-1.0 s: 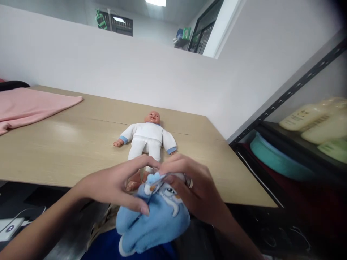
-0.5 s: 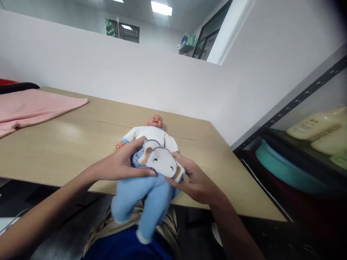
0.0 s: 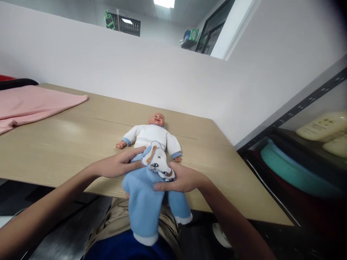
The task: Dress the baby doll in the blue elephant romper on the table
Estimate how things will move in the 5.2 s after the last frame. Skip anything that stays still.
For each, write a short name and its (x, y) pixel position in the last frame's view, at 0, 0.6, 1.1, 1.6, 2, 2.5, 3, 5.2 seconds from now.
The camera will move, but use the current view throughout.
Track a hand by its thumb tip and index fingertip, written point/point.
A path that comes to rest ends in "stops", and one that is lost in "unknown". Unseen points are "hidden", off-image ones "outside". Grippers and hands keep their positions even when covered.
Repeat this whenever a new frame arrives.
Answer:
blue elephant romper: (152, 184) (152, 169) (157, 154) (156, 154) (155, 155) (148, 169) (149, 182) (152, 162)
left hand: (146, 165)/(152, 154) (146, 165)/(145, 165) (150, 155)/(151, 155) (140, 154)/(146, 161) (144, 157)/(152, 162) (141, 169)/(142, 164) (140, 175)/(141, 167) (137, 153)/(136, 153)
right hand: (153, 186)/(154, 179) (150, 152)/(152, 158) (158, 141)/(154, 143) (159, 155)/(155, 157) (153, 164)/(147, 161) (150, 172)/(155, 173) (151, 175)/(149, 168) (155, 156)/(155, 150)

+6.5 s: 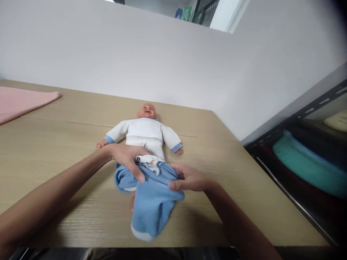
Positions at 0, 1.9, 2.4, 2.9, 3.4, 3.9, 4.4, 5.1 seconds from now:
blue elephant romper: (151, 188) (146, 176) (147, 173) (147, 172) (149, 176) (157, 195) (157, 191) (154, 185)
left hand: (143, 185)/(151, 175) (142, 177)/(151, 173) (144, 173)/(153, 171) unknown

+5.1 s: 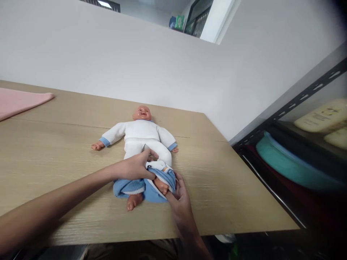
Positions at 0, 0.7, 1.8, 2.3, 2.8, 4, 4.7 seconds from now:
blue elephant romper: (149, 182) (146, 175) (145, 177) (149, 175) (146, 171) (144, 162) (139, 161)
left hand: (154, 178)/(157, 160) (149, 175)/(147, 172) (153, 170)/(154, 167) (163, 159)/(156, 165) (130, 162)/(130, 158) (130, 146)/(127, 147) (127, 139)/(125, 144)
right hand: (163, 185)/(169, 171) (167, 178)/(165, 171) (166, 162)/(166, 164) (172, 165)/(163, 157) (160, 150)/(161, 153) (159, 145)/(158, 148) (153, 148)/(156, 150)

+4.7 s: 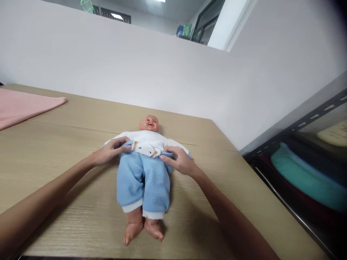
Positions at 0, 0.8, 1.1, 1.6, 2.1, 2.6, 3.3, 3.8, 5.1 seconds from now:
blue elephant romper: (144, 170) (144, 166) (143, 167) (145, 165) (146, 164) (146, 166) (146, 164) (145, 161) (143, 164)
left hand: (132, 147)/(130, 151) (134, 140)/(131, 147) (128, 149)/(124, 151) (128, 143)/(130, 145) (127, 141)/(128, 143) (124, 137)/(125, 140) (125, 139)/(126, 141) (126, 141)/(128, 143) (124, 130)/(122, 133)
right hand: (159, 157)/(162, 158) (164, 145)/(161, 146) (163, 155)/(162, 155) (168, 146)/(163, 144) (170, 147)/(170, 148) (167, 146)/(167, 147) (122, 134)/(118, 133) (120, 138)/(114, 136) (136, 133)/(141, 133)

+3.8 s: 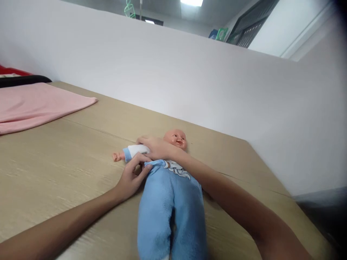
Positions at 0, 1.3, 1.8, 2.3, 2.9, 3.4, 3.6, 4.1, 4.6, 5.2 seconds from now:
left hand: (151, 164)/(152, 166) (150, 148)/(146, 148) (160, 141)/(157, 145) (161, 143)/(158, 145) (154, 156)/(156, 151) (154, 155)/(152, 150) (149, 165)/(152, 163) (148, 182)/(150, 175) (147, 173)/(149, 169) (152, 157)/(154, 158)
right hand: (143, 154)/(137, 151) (164, 156)/(168, 153) (171, 155)/(172, 151) (174, 154)/(176, 150) (177, 155)/(182, 152) (185, 164)/(184, 158) (194, 172)/(195, 167) (198, 180)/(196, 175) (198, 180)/(195, 176) (211, 188)/(215, 174)

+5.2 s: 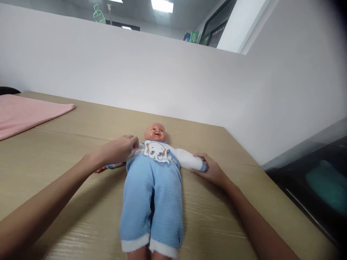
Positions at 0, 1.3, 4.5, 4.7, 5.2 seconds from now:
left hand: (133, 149)/(136, 151) (177, 165)/(179, 165) (162, 143)/(164, 142) (158, 143)/(162, 140) (164, 144)/(163, 141)
right hand: (192, 169)/(194, 157) (173, 159)/(178, 156) (168, 153)/(171, 141) (179, 167)/(178, 149) (190, 171)/(188, 164)

